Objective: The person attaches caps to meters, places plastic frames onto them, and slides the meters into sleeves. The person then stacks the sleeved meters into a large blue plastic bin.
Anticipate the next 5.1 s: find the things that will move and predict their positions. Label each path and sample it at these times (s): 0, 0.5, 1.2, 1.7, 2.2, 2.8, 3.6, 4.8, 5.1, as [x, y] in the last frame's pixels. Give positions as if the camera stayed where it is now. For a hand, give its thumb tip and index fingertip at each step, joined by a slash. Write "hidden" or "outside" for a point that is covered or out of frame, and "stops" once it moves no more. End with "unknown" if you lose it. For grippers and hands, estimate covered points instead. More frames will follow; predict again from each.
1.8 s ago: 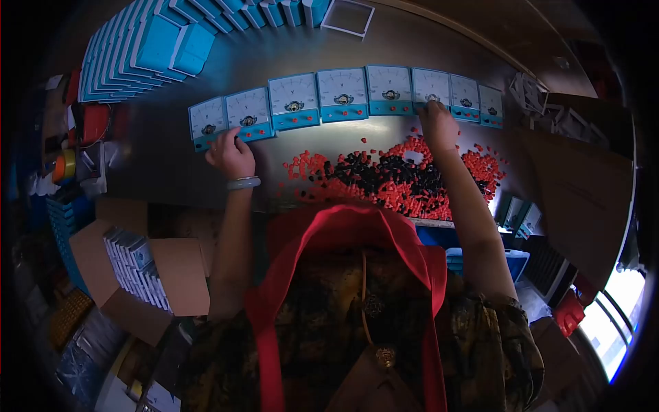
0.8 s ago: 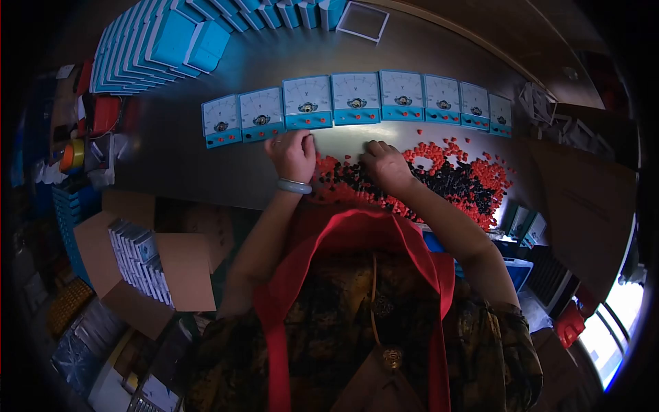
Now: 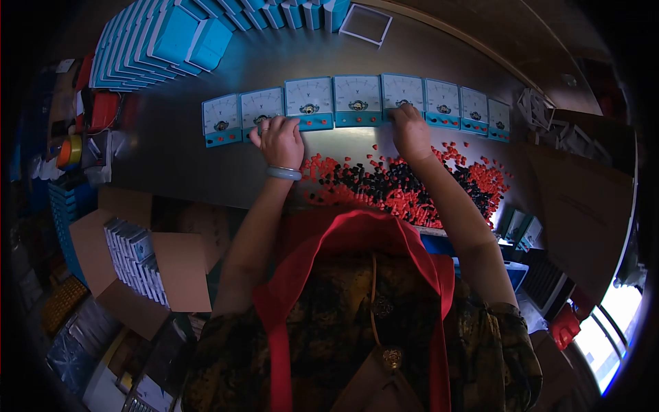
small black cap: hidden hidden [358, 143] [340, 117] [341, 116] hidden hidden hidden hidden
left hand: [298, 125]/[297, 124] [295, 124]/[296, 114] [336, 129]/[344, 98] [336, 129]/[345, 99] [337, 130]/[344, 100] [351, 124]/[351, 121] [475, 99]/[489, 91] [484, 112]/[495, 112] [483, 112]/[494, 111]
right hand: [395, 120]/[394, 116] [390, 120]/[397, 119] [361, 158]/[358, 153] [345, 128]/[343, 120] [341, 122]/[348, 119] [410, 113]/[417, 109] [487, 117]/[504, 110] [458, 140]/[481, 129] [441, 142]/[468, 132]

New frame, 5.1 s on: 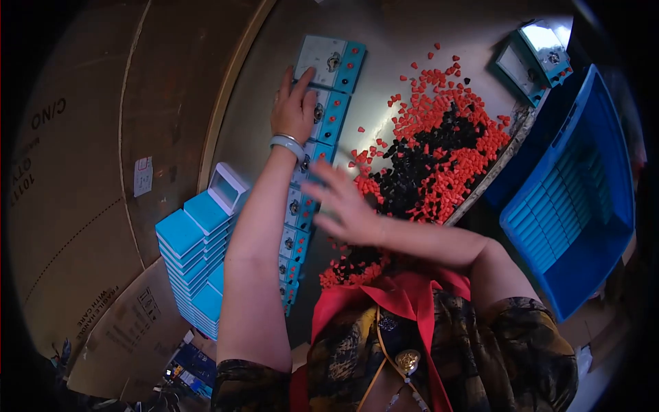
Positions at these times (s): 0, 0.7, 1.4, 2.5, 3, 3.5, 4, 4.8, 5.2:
teal meter with white dial: [277, 302] [277, 302] [277, 302] [277, 302] [277, 302] [277, 302] [274, 296] [271, 289] [271, 291]
teal meter with white dial: [332, 64] hidden hidden hidden hidden hidden [315, 65] [354, 54] [354, 54]
left hand: [311, 94]/[311, 72] [283, 214]/[278, 193] [278, 224]/[273, 209] [274, 296]/[264, 281] [270, 292]/[265, 281] [272, 290]/[265, 279] [272, 290]/[262, 300] [272, 282]/[258, 291] [274, 284]/[258, 295]
right hand: [317, 218]/[306, 185] [298, 242]/[290, 218] [305, 322]/[285, 315] [295, 324]/[279, 320] [295, 321]/[280, 319] [302, 343]/[284, 345] [305, 76]/[306, 32] outside outside

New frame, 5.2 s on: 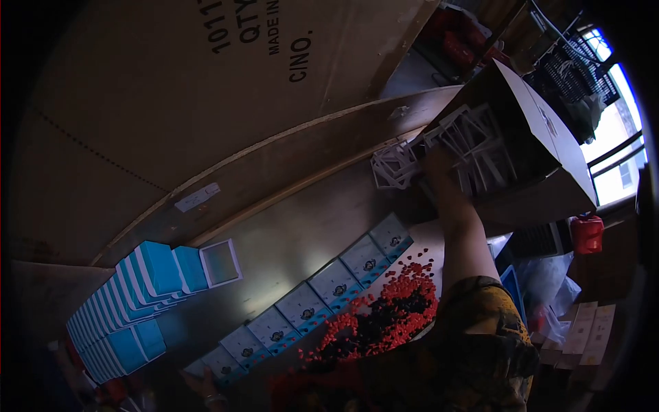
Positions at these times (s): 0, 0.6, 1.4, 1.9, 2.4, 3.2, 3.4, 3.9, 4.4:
teal meter with white dial: [199, 373] [201, 371] [199, 380] [199, 380] [189, 400] [200, 379] [199, 384] stops
white plastic frame: hidden hidden [216, 352] [199, 385] [187, 397] [199, 381] [198, 385] stops
white plastic frame: hidden hidden hidden hidden hidden [217, 333] [223, 340] [225, 367] [216, 373]
bunch of white plastic frames: [402, 163] [277, 235] [235, 285] stops
left hand: [207, 368]/[179, 369] [206, 364]/[179, 365] [215, 390]/[211, 390] [218, 388]/[214, 388] [213, 408]/[170, 398] [228, 386]/[194, 359] [225, 388]/[201, 367] [235, 397]/[187, 367] [238, 383]/[217, 360]
right hand: [425, 159]/[432, 157] [292, 235]/[298, 222] [229, 360]/[224, 353] [228, 388]/[221, 389] [187, 392]/[186, 386] [219, 324]/[213, 317] [219, 324]/[216, 321] [237, 359]/[240, 353] [206, 347]/[197, 343]

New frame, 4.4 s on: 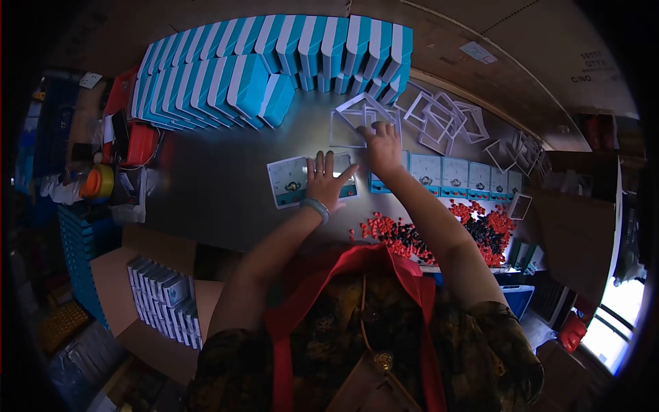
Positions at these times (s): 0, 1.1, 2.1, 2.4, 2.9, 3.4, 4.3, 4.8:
teal meter with white dial: [389, 173] [389, 173] [376, 170] stops
teal meter with white dial: [425, 175] [425, 175] [425, 175] [422, 178] [422, 176] [407, 172] stops
teal meter with white dial: [454, 177] [454, 177] [454, 177] [454, 177] [454, 177] [460, 180] [467, 174] [467, 174]
white plastic frame: hidden [466, 129] [373, 170] stops
white plastic frame: hidden hidden [439, 155] [425, 178] [424, 176] [407, 172] stops
white plastic frame: hidden hidden hidden hidden [469, 146] [469, 181] [467, 174] [467, 174]
white plastic frame: [519, 207] [519, 207] [519, 207] [519, 207] [519, 207] [519, 207] [484, 181] [476, 178]
left hand: [342, 203]/[357, 164] [351, 203]/[356, 167] [418, 192]/[414, 135] [420, 206]/[435, 157] [425, 199]/[443, 161] [456, 204]/[467, 155] [473, 199]/[490, 166] [468, 196]/[485, 170]
right hand: [366, 143]/[365, 131] [456, 139]/[458, 137] [454, 155]/[456, 142] [447, 193]/[446, 184] [458, 159]/[462, 151] [472, 188]/[467, 197] [485, 203]/[485, 200] [503, 147]/[501, 146]

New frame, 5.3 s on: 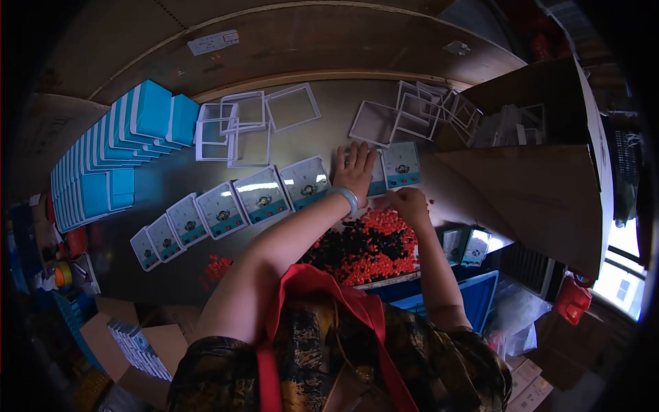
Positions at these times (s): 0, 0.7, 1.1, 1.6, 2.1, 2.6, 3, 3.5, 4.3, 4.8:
teal meter with white dial: [145, 249] [145, 249] [145, 249] [145, 249] [145, 249] [145, 249] [145, 249] [130, 259] [134, 248] [77, 242]
teal meter with white dial: [165, 239] [165, 239] [165, 239] [165, 239] [165, 239] [165, 239] [150, 245] [137, 249] [137, 246] [80, 242]
teal meter with white dial: [188, 221] [188, 221] [188, 221] [188, 221] [188, 221] [174, 228] [161, 235] [141, 245] [141, 244] [82, 242]
teal meter with white dial: [220, 210] [220, 210] [220, 210] [220, 210] [220, 210] [200, 211] [175, 226] [153, 236] [150, 239] [89, 239]
teal meter with white dial: [262, 196] [262, 196] [262, 196] [262, 196] [239, 204] [215, 211] [173, 230] [150, 241] [150, 239] [94, 238]
teal meter with white dial: [306, 183] [306, 183] [306, 183] [306, 183] [283, 186] [237, 202] [193, 221] [166, 233] [162, 234] [103, 234]
teal meter with white dial: [366, 173] [333, 172] [336, 170] [346, 168] [311, 174] [264, 189] [216, 207] [185, 219] [177, 225] [111, 230]
teal meter with white dial: [402, 165] [402, 165] [403, 164] [374, 160] [326, 174] [276, 187] [226, 204] [191, 215] [187, 217] [121, 225]
white plastic frame: [145, 249] [145, 249] [145, 249] [145, 249] [145, 249] [145, 249] [145, 249] [132, 257] [142, 241] [79, 239]
white plastic frame: [165, 239] [165, 239] [165, 239] [165, 239] [165, 239] [165, 239] [152, 244] [139, 247] [145, 240] [81, 240]
white plastic frame: [188, 221] [188, 221] [188, 221] [188, 221] [188, 221] [175, 227] [161, 235] [144, 243] [149, 239] [85, 239]
white plastic frame: [220, 210] [220, 210] [220, 210] [220, 210] [220, 210] [198, 212] [176, 225] [157, 234] [160, 233] [93, 235]
white plastic frame: [262, 196] [262, 196] [262, 196] [262, 196] [238, 204] [211, 213] [168, 233] [145, 245] [145, 243] [88, 242]
white plastic frame: [306, 183] [306, 183] [306, 183] [306, 183] [279, 187] [235, 204] [190, 223] [164, 234] [162, 234] [100, 236]
white plastic frame: [366, 173] [333, 172] [336, 170] [352, 166] [309, 175] [263, 190] [219, 206] [193, 215] [188, 220] [118, 226]
white plastic frame: [374, 124] [400, 157] [402, 164] [375, 160] [325, 173] [278, 186] [229, 203] [196, 213] [190, 216] [120, 226]
left hand: [365, 200]/[370, 149] [392, 196]/[378, 134] [392, 181]/[405, 139] [350, 196]/[341, 140] [270, 215]/[258, 165] [203, 239]/[173, 199] [178, 256]/[146, 221] [156, 269]/[125, 236] [139, 264]/[122, 251] [87, 240]/[79, 234]
right hand: [388, 193]/[390, 200] [412, 146]/[416, 143] [415, 160]/[416, 158] [377, 160]/[392, 143] [304, 172]/[327, 154] [250, 191]/[270, 175] [209, 203]/[230, 188] [177, 205]/[173, 179] [194, 205]/[213, 196] [112, 240]/[116, 223]

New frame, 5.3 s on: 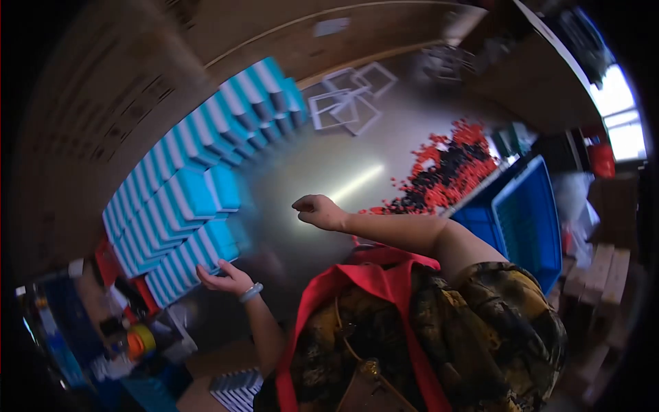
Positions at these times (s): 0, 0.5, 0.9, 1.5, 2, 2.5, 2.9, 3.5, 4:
teal meter with white dial: hidden hidden [544, 224] [530, 221] [520, 218] [511, 168] [355, 193] [316, 204] [314, 204]
teal meter with white dial: hidden hidden [531, 228] [524, 228] [515, 227] [517, 177] [366, 184] [344, 178] [351, 173]
teal meter with white dial: hidden hidden [534, 235] [527, 235] [519, 235] [529, 185] [389, 175] [374, 159] [374, 159]
teal meter with white dial: hidden hidden [536, 243] [532, 242] [525, 241] [538, 190] [403, 165] [387, 147] [387, 147]
teal meter with white dial: hidden hidden [538, 249] [533, 248] [526, 248] [541, 193] [409, 155] [392, 137] [392, 137]
teal meter with white dial: hidden hidden [540, 255] [539, 252] [536, 250] [561, 198] [452, 152] [438, 119] [438, 119]
teal meter with white dial: hidden hidden [542, 261] [540, 257] [533, 258] [551, 198] [426, 136] [398, 121] [408, 114]
teal meter with white dial: hidden hidden [544, 265] [546, 259] [541, 258] [569, 200] [462, 134] [434, 98] [448, 94]
left hand: [218, 259]/[198, 264] [483, 201]/[495, 181] [526, 219]/[520, 214] [533, 233]/[530, 218] [523, 229]/[522, 210] [525, 193]/[521, 164] [378, 201]/[346, 188] [322, 205]/[304, 207] [357, 168]/[324, 162]
right hand: [300, 216]/[296, 207] [508, 224]/[507, 220] [536, 258]/[534, 262] [532, 261]/[532, 268] [527, 262]/[523, 263] [554, 201]/[553, 194] [440, 133]/[433, 113] [435, 112]/[426, 92] [422, 129]/[406, 109]

